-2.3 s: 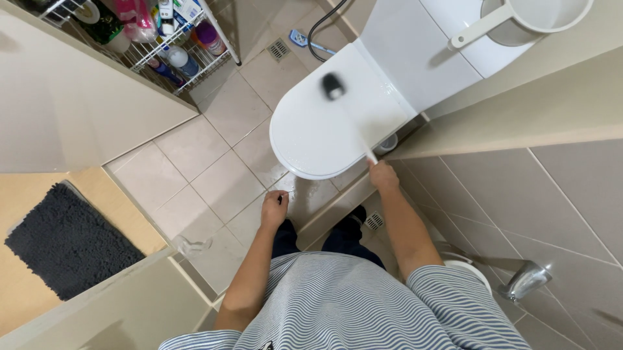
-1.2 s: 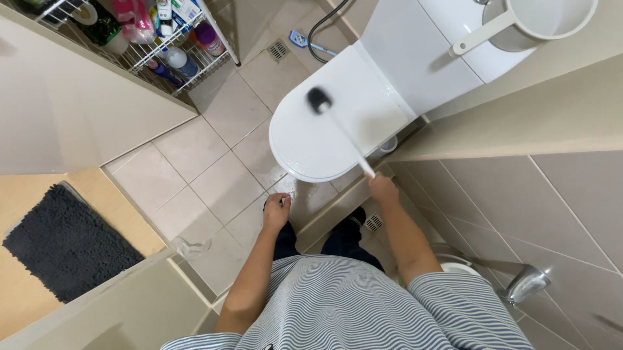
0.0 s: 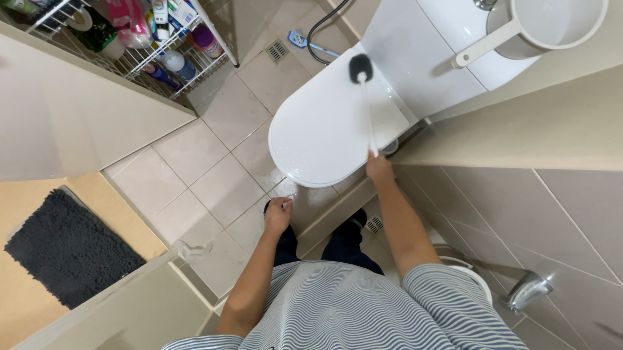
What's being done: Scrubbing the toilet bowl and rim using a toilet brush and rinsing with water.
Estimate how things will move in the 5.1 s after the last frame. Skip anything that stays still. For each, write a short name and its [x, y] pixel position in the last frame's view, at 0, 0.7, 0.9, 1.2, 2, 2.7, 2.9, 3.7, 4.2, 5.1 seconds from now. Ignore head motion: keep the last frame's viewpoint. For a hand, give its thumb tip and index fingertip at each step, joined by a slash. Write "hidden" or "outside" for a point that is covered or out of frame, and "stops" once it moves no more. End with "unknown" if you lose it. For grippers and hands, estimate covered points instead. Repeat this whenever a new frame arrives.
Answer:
white toilet brush with black bristles: [370, 116] [339, 170] [347, 174] [377, 145] [351, 183] [362, 194] [388, 172] [380, 160] [342, 169] [381, 157]
left hand: [290, 201]/[289, 200] [296, 202]/[295, 200] [295, 201]/[293, 199] [295, 201]/[293, 199] [298, 198]/[297, 197] [293, 197]/[290, 194] [292, 198]/[288, 195] [288, 203]/[285, 201] [279, 202]/[278, 200] [328, 196]/[324, 193]
right hand: [370, 150]/[378, 159] [363, 203]/[368, 210] [371, 206]/[380, 211] [381, 186]/[386, 188] [373, 215]/[382, 219] [385, 225]/[393, 227] [394, 205]/[402, 212] [377, 182]/[384, 190] [361, 194]/[370, 195] [398, 190]/[397, 174]

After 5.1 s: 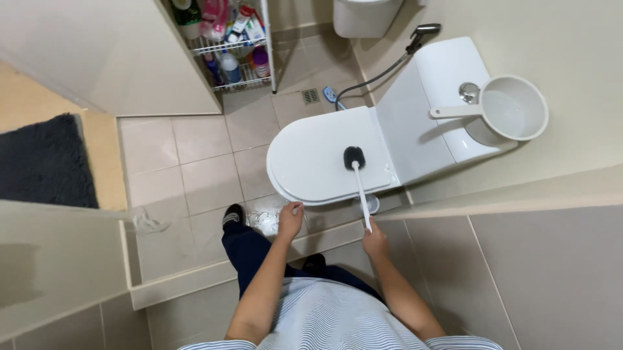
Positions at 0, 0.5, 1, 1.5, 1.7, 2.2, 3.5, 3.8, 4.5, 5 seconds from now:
white toilet brush with black bristles: [362, 195] [345, 193] [323, 201] [320, 202] [352, 192] [340, 187] [342, 189] [320, 192] [367, 195] [353, 189]
left hand: [302, 206]/[300, 203] [294, 218]/[291, 213] [287, 223]/[282, 215] [286, 223]/[268, 209] [283, 224]/[263, 212] [280, 228]/[262, 216] [276, 230]/[260, 220] [278, 231]/[263, 222] [276, 233]/[263, 225] [282, 232]/[270, 223]
right hand: [367, 231]/[371, 216] [357, 232]/[357, 213] [344, 234]/[343, 216] [339, 231]/[338, 213] [351, 218]/[358, 201] [349, 217]/[350, 200] [345, 213]/[355, 197] [340, 222]/[340, 206] [361, 219]/[370, 211] [355, 217]/[364, 209]

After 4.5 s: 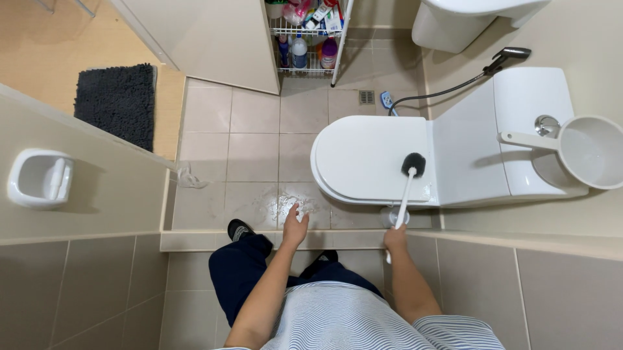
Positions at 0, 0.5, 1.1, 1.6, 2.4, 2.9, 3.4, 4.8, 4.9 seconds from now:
white toilet brush with black bristles: [404, 205] [391, 196] [384, 186] [399, 182] [353, 189] [377, 185] [395, 185] [362, 181] [376, 175]
right hand: [392, 227]/[403, 222] [386, 223]/[397, 219] [379, 212]/[389, 203] [390, 206]/[403, 200] [358, 222]/[366, 208] [372, 211]/[383, 203] [385, 209]/[394, 207] [372, 210]/[379, 212] [376, 205]/[383, 208]

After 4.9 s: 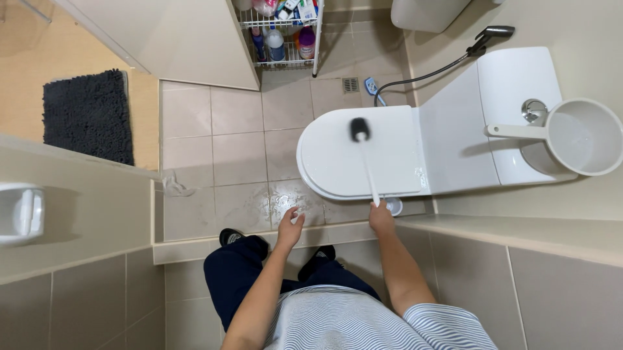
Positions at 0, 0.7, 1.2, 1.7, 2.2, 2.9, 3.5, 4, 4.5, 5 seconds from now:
white toilet brush with black bristles: [370, 171] [371, 160] [364, 155] [367, 163] [388, 177] [353, 201] [376, 212] [386, 231] [401, 223] [391, 200]
left hand: [304, 215]/[297, 207] [303, 214]/[297, 208] [300, 216]/[295, 210] [302, 219]/[295, 212] [305, 221]/[299, 214] [309, 224]/[304, 216] [308, 226]/[303, 220] [316, 228]/[313, 221] [311, 229]/[308, 223] [306, 226]/[302, 221]
right hand: [372, 202]/[379, 204] [366, 191]/[374, 179] [364, 182]/[369, 170] [365, 191]/[372, 178] [382, 208]/[392, 196] [356, 235]/[363, 235] [376, 247]/[381, 252] [379, 269]/[385, 274] [387, 247]/[389, 254] [388, 232]/[395, 233]

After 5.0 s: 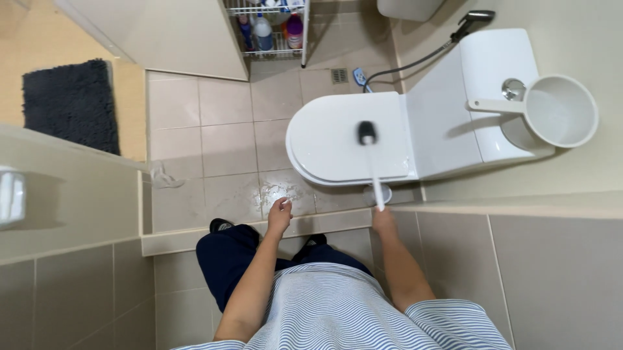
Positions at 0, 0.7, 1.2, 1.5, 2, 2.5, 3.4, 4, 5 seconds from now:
white toilet brush with black bristles: [375, 175] [333, 170] [325, 151] [330, 127] [319, 116] [315, 108] [306, 118] [303, 107] [325, 85]
white toilet lid: [349, 137] [349, 137] [349, 137] [349, 137] [349, 137] [349, 137] [341, 133] [341, 126] [343, 112]
left hand: [291, 202]/[287, 198] [291, 179]/[290, 178] [291, 162]/[289, 163] [294, 151]/[289, 152] [300, 156]/[295, 158] [301, 147]/[293, 155] [309, 149]/[288, 153] [309, 146]/[288, 148] [328, 120]/[296, 122]
right hand: [372, 206]/[380, 207] [338, 198]/[345, 205] [328, 182]/[331, 188] [331, 158]/[337, 164] [322, 141]/[326, 149] [320, 138]/[322, 146] [315, 148]/[315, 156] [313, 140]/[314, 148] [348, 107]/[343, 99]

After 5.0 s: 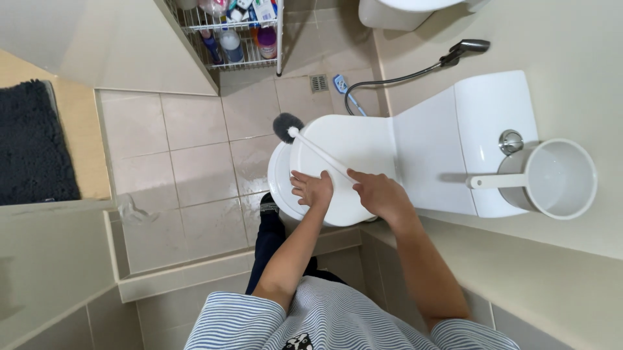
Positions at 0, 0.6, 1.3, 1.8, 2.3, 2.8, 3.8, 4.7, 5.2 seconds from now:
white toilet brush with black bristles: [329, 159] [331, 169] [349, 145] [413, 131] [440, 134] [385, 131] [393, 134] [390, 146] [396, 144]
white toilet lid: [344, 169] [345, 169] [369, 156] [407, 151] [431, 151] [440, 150] [441, 148] stops
left hand: [327, 173]/[291, 174] [319, 175]/[293, 169] [338, 161]/[347, 163] [405, 143]/[407, 141] [427, 162]/[434, 153] [381, 146]/[382, 142] [368, 161]/[367, 149] [380, 166]/[379, 159] [386, 167]/[382, 159]
right hand: [356, 187]/[350, 173] [368, 191]/[354, 177] [363, 195]/[367, 178] [408, 191]/[417, 175] [418, 185]/[424, 168] [430, 175]/[458, 164] [424, 184]/[451, 174] [486, 178]/[486, 176] [549, 150]/[541, 148]

